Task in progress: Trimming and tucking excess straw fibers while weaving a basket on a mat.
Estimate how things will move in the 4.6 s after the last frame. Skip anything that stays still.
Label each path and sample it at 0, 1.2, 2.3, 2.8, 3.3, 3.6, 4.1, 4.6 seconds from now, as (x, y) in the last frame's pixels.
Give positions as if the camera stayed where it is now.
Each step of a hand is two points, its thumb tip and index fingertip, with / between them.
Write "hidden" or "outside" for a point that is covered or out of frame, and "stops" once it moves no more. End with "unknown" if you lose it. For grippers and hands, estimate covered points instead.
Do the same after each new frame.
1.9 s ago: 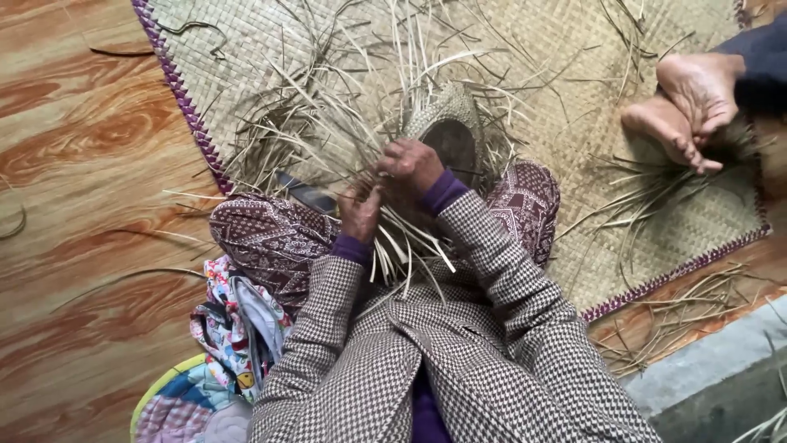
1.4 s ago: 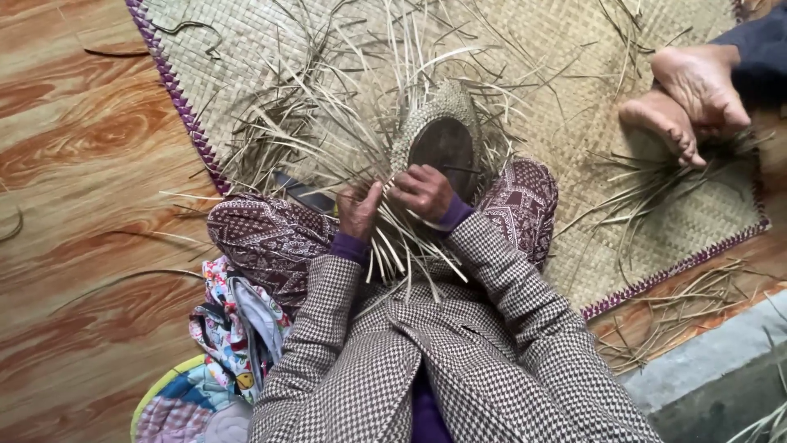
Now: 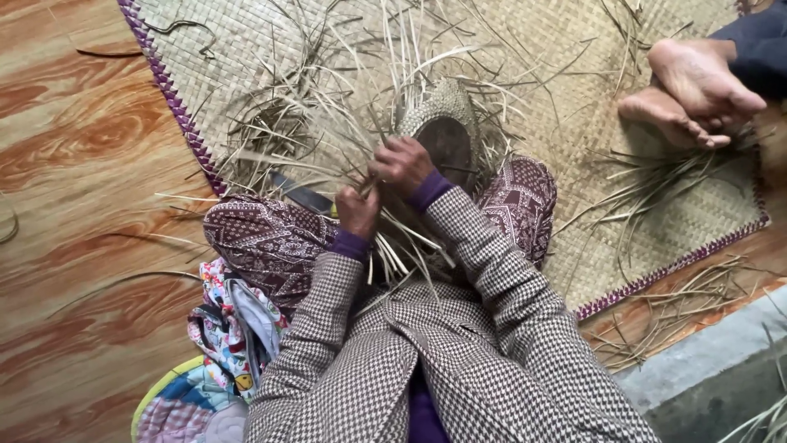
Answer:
woven straw basket on wooden mold: (437, 143) (437, 148) (428, 155) (428, 163) (429, 159) (429, 148) (428, 148) (423, 151)
bunch of loose straw scraps: (264, 135) (264, 135) (264, 135) (264, 135) (264, 135) (274, 115) (264, 109) (225, 119)
left hand: (374, 188)/(369, 195) (380, 188)/(374, 202) (386, 182)/(374, 187) (365, 170)/(363, 192) (230, 156)/(214, 151) (295, 139)/(259, 78) (278, 127)/(246, 81) (234, 135)/(208, 113)
right hand: (367, 165)/(379, 164) (374, 172)/(386, 173) (402, 200)/(407, 203) (366, 235)/(350, 230) (371, 230)/(359, 229) (370, 225)/(360, 220) stops

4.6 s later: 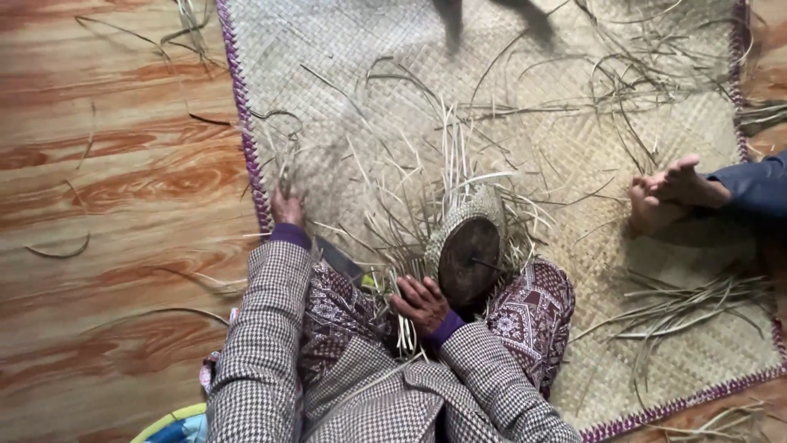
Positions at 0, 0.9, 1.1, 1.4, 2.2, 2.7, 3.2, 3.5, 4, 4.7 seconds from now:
woven straw basket on wooden mold: (465, 249) (477, 255) (477, 260) (483, 260) (476, 260) (473, 263) (472, 253) (467, 245) stops
bunch of loose straw scraps: (295, 185) (285, 208) (315, 169) (316, 144) stops
dark-tipped straw strand: (203, 277) (203, 277) (203, 277) (203, 277) (208, 255) (144, 245) (261, 170) (285, 172) hidden hidden
left hand: (299, 199)/(283, 177) (294, 193)/(294, 203) (317, 174)/(318, 175) (312, 224)/(317, 213) (254, 275)/(248, 279) (132, 241)/(160, 247) (225, 164)/(245, 165) (327, 209)/(324, 205) (331, 206)/(328, 202) (300, 200)/(305, 195)
right hand: (398, 303)/(390, 295) (411, 305)/(400, 299) (411, 306)/(400, 301) (416, 305)/(402, 302) (408, 306)/(394, 301) (409, 308)/(392, 300) (410, 298)/(392, 290) (404, 293)/(388, 285) stops

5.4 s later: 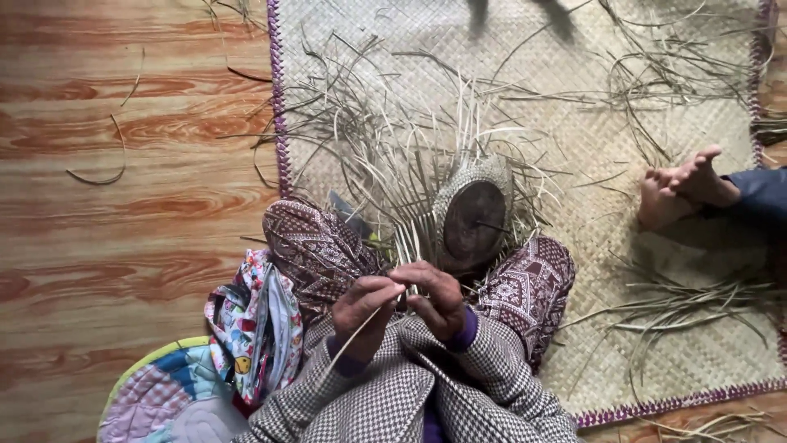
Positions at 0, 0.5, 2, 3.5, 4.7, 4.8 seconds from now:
long straw weaving strand: (375, 314) (404, 262) (417, 252) (432, 240) (385, 258) (384, 259)
left hand: (402, 299)/(404, 290) (296, 254)/(302, 258) (383, 249)/(377, 240) (413, 230)/(406, 230) (360, 260)/(351, 266) (355, 266)/(345, 270)
right hand: (406, 299)/(389, 273) (508, 263)/(508, 267) (461, 247)/(462, 250) (463, 243)/(463, 240) (409, 242)/(415, 240) (408, 243)/(415, 241)

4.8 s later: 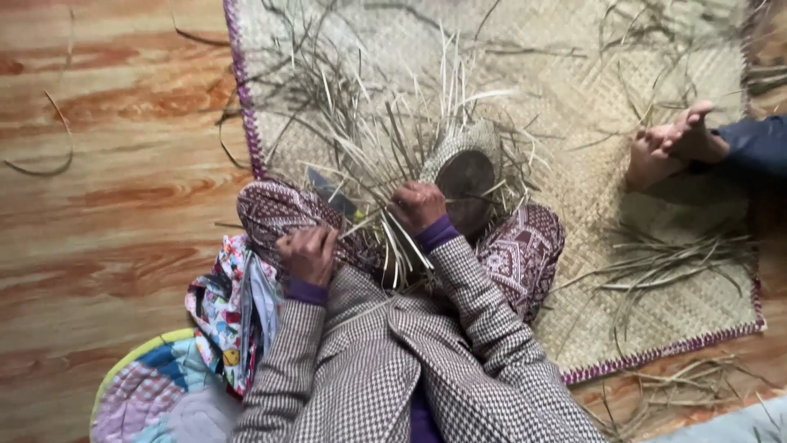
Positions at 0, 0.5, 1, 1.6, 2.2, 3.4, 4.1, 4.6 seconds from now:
long straw weaving strand: (366, 221) (360, 225) (355, 224) (355, 224) (378, 212) (394, 204) (400, 190) (401, 193)
left hand: (335, 230)/(326, 235) (317, 238)/(314, 238) (296, 234)/(296, 238) (308, 231)/(310, 234) (365, 233)/(365, 230) (386, 208)/(383, 201) (378, 203)/(377, 198) (382, 200)/(380, 203)
right hand: (392, 203)/(399, 200) (394, 203)/(400, 200) (395, 202)/(401, 201) (396, 203)/(401, 203) (401, 200)/(408, 203) (402, 200)/(408, 201) (514, 113)/(517, 113) (413, 198)/(427, 196)

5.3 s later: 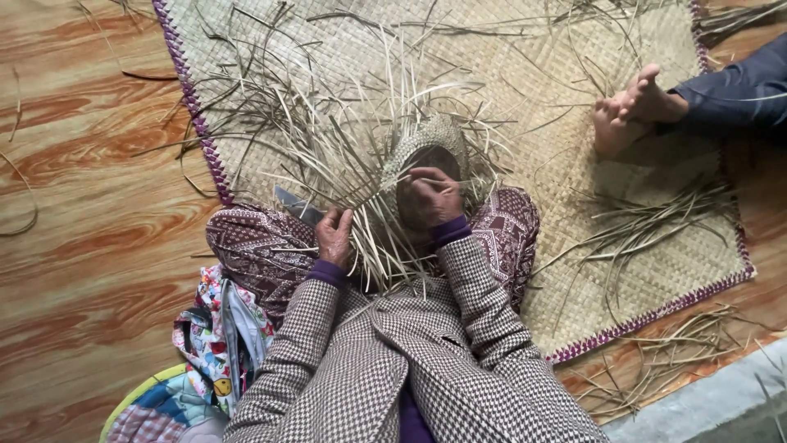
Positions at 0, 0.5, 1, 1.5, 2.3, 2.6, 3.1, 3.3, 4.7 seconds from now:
long straw weaving strand: (375, 194) (379, 189) (376, 191) (387, 191) (404, 177) (409, 178) (406, 180) (384, 189) (365, 202)
right hand: (416, 182)/(413, 170) (416, 170)/(421, 155) (401, 184)/(404, 162) (429, 151)/(431, 132) (472, 128)/(472, 127) (505, 116)/(506, 117) (545, 114)/(559, 108) (526, 133)/(538, 122) (382, 198)/(378, 193)

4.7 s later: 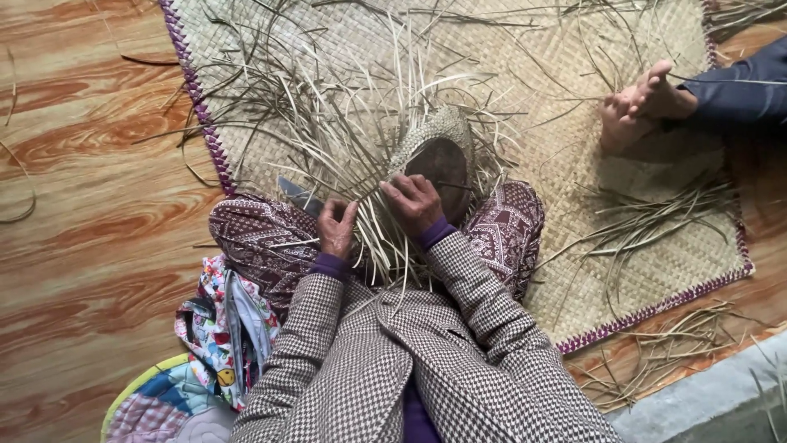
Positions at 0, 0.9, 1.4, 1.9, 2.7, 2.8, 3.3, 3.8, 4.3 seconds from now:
long straw weaving strand: (369, 194) (372, 194) (372, 193) (349, 213) (369, 194) (369, 193) (376, 192) (374, 189) (362, 198)
left hand: (357, 204)/(348, 207) (357, 205)/(354, 208) (356, 213)/(355, 215) (303, 248)/(302, 248) (354, 208)/(348, 204) (356, 209)/(350, 207) stops
right hand: (387, 191)/(383, 186) (386, 182)/(393, 181) (389, 178)/(396, 176) (388, 178)/(395, 177) (388, 178)/(396, 177) (387, 179)/(395, 177) (403, 167)/(411, 165) (411, 163)/(413, 165) (367, 195)/(366, 201)

